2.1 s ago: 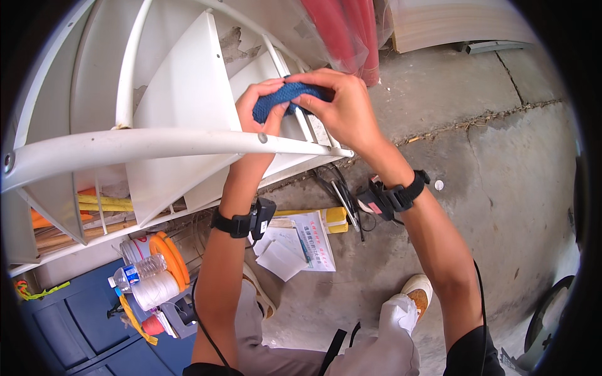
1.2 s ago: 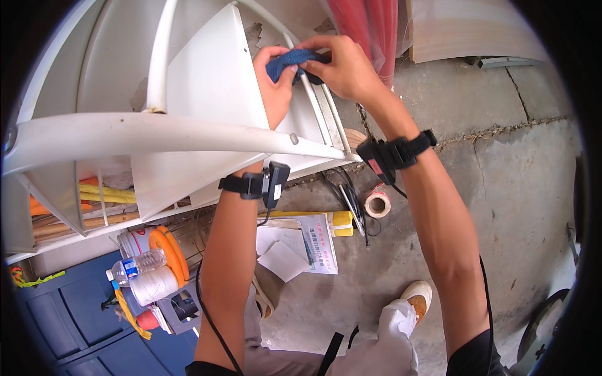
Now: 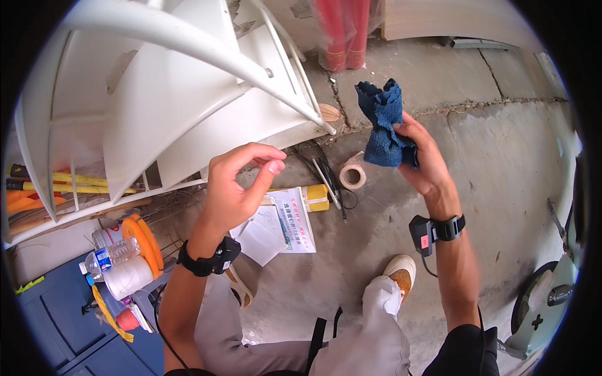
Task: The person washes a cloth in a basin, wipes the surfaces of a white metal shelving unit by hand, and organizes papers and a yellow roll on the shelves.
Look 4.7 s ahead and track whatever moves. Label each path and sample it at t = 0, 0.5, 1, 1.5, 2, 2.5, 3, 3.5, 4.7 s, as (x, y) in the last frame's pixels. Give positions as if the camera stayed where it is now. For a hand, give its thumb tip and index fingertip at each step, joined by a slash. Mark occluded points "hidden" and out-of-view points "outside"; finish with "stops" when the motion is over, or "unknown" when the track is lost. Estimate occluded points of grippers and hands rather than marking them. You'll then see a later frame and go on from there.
blue cloth: (384, 124) (389, 156) (307, 188) (281, 194) (255, 228) (239, 240) (207, 239) (149, 205) (115, 158)
left hand: (277, 167)/(286, 160) (366, 160)/(367, 159) (292, 185)/(298, 179) (263, 192)/(267, 186) (230, 220)/(225, 218) (187, 285)/(185, 283) (186, 288)/(187, 284) (149, 248)/(142, 240) (137, 224)/(134, 219)
right hand: (401, 130)/(388, 114) (424, 162)/(406, 161) (325, 170)/(317, 172) (299, 201)/(297, 185) (267, 227)/(261, 215) (250, 240)/(245, 227) (208, 238)/(206, 226) (132, 198)/(136, 188) (123, 163)/(117, 152)

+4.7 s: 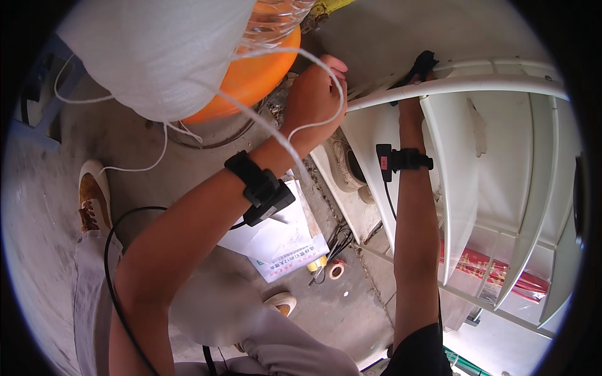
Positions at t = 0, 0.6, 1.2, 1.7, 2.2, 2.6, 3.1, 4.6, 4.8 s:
blue cloth: (419, 69) (393, 72) (405, 78) (397, 77) (388, 86) (365, 98) (359, 100) (409, 86) (401, 84)
left hand: (338, 78)/(343, 70) (397, 77)/(408, 71) (401, 89)/(407, 84) (405, 77)/(414, 66) (393, 90)/(392, 75) (364, 88)/(372, 81) (360, 95)/(363, 92) (421, 66)/(419, 70) (413, 74)/(413, 75)
right hand: (413, 84)/(421, 74) (413, 89)/(413, 76) (411, 91)/(414, 77) (410, 77)/(412, 64) (396, 96)/(396, 82) (386, 102)/(377, 90) (373, 110)/(372, 92) (419, 107)/(421, 96) (421, 109)/(424, 98)

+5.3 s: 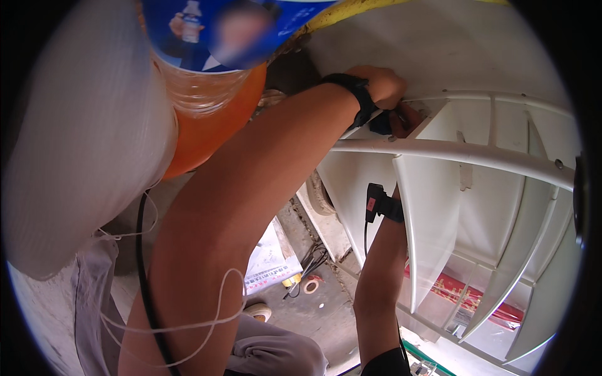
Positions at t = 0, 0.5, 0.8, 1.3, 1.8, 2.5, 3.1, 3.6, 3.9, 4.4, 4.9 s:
blue cloth: (384, 122) (364, 145) (336, 147) (360, 144) hidden hidden (347, 233) (314, 242) (371, 186) (345, 168) (306, 270)
left hand: (391, 104)/(397, 105) (361, 118)/(367, 115) (336, 130)/(343, 122) (376, 100)/(377, 90) (370, 113)/(374, 103) (392, 127)/(388, 123) (387, 190)/(389, 178) (305, 240)/(309, 218) (288, 187)/(291, 173) (290, 193)/(298, 190) (305, 251)/(307, 245)
right hand: (401, 136)/(407, 123) (375, 139)/(380, 126) (358, 153)/(365, 136) (360, 164)/(371, 153) (387, 152)/(393, 139) (387, 159)/(390, 145) (364, 250)/(364, 235) (333, 264)/(323, 233) (391, 199)/(391, 175) (360, 180)/(366, 163) (320, 288)/(321, 274)

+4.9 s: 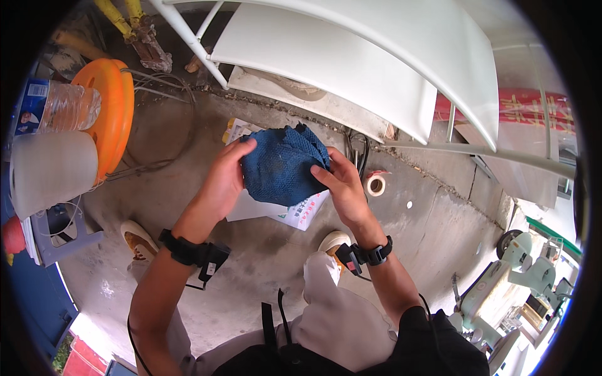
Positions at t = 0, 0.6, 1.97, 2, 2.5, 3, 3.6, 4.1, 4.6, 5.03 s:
blue cloth: (284, 165) (331, 182) (341, 229) (341, 230) (346, 210) (353, 194) (250, 240) hidden hidden hidden
left hand: (255, 145)/(271, 139) (312, 194)/(320, 177) (333, 251)/(330, 236) (335, 249)/(330, 235) (343, 210)/(331, 215) (354, 191)/(347, 181) (253, 271)/(251, 236) unknown
right hand: (320, 179)/(315, 161) (362, 188)/(356, 166) (363, 230)/(362, 217) (364, 231)/(363, 218) (363, 213)/(370, 198) (369, 205)/(381, 185) (327, 223)/(313, 196) (314, 209)/(305, 211) stops

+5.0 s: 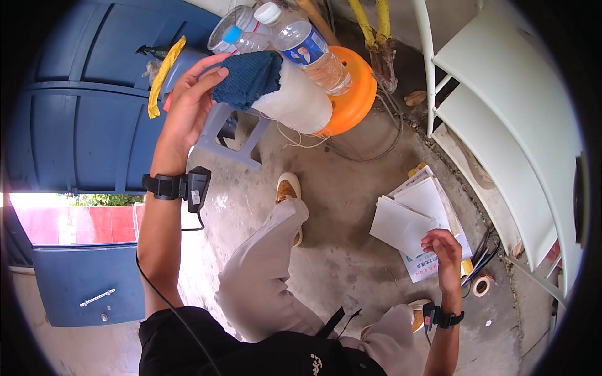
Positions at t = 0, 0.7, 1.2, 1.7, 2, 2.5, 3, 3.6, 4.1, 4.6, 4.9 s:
stack of papers: (417, 222) (417, 222) (417, 222) (423, 224) (423, 222) (426, 225) (426, 223) (434, 215) (433, 220) (493, 179) (513, 154)
left hand: (225, 78)/(233, 63) (256, 215)/(259, 210) (369, 224)/(367, 210) (383, 220)/(379, 209) (385, 217)/(378, 205) (397, 216)/(388, 206) (398, 213)/(395, 201) (404, 200)/(397, 188) (413, 210)/(404, 198) (461, 152)/(447, 133) (467, 122)/(465, 116)
right hand: (440, 251)/(434, 247) (451, 241)/(454, 231) (455, 253)/(457, 255) (442, 269)/(444, 270) (441, 269)/(442, 269) (448, 270)/(448, 263) (461, 267)/(457, 263) (473, 262)/(471, 261) (467, 269)/(465, 273) (528, 232)/(527, 228) (547, 197)/(545, 196)

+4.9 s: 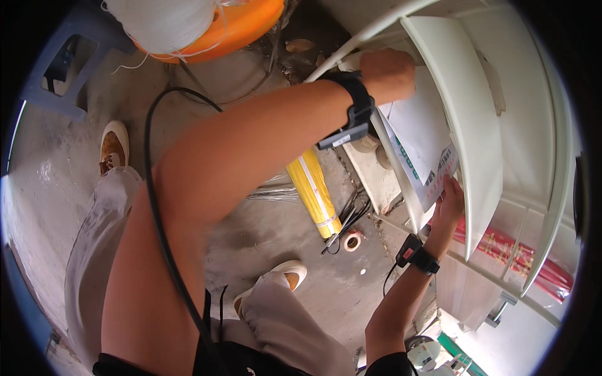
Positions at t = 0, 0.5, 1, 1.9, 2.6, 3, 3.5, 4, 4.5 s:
stack of papers: (419, 136) (426, 123) (424, 125) (416, 113) (417, 134) (431, 151) stops
bundle of metal wires: (273, 191) (273, 191) (273, 191) (273, 191) (273, 191) (273, 191) (268, 189) (322, 202) (429, 201)
left hand: (408, 94)/(403, 87) (406, 81)/(401, 77) (415, 51)/(421, 46) (385, 66)/(396, 53) (393, 98)/(405, 90) (253, 201)/(257, 178) (247, 200)/(250, 187) (311, 201)/(307, 196) (412, 224)/(421, 208)
right hand: (455, 186)/(450, 184) (463, 161)/(459, 160) (459, 161)/(455, 157) (414, 136)/(431, 120) (415, 122)/(432, 111) (278, 214)/(275, 186) (276, 203)/(274, 196) (298, 229)/(304, 222) (428, 211)/(422, 207)

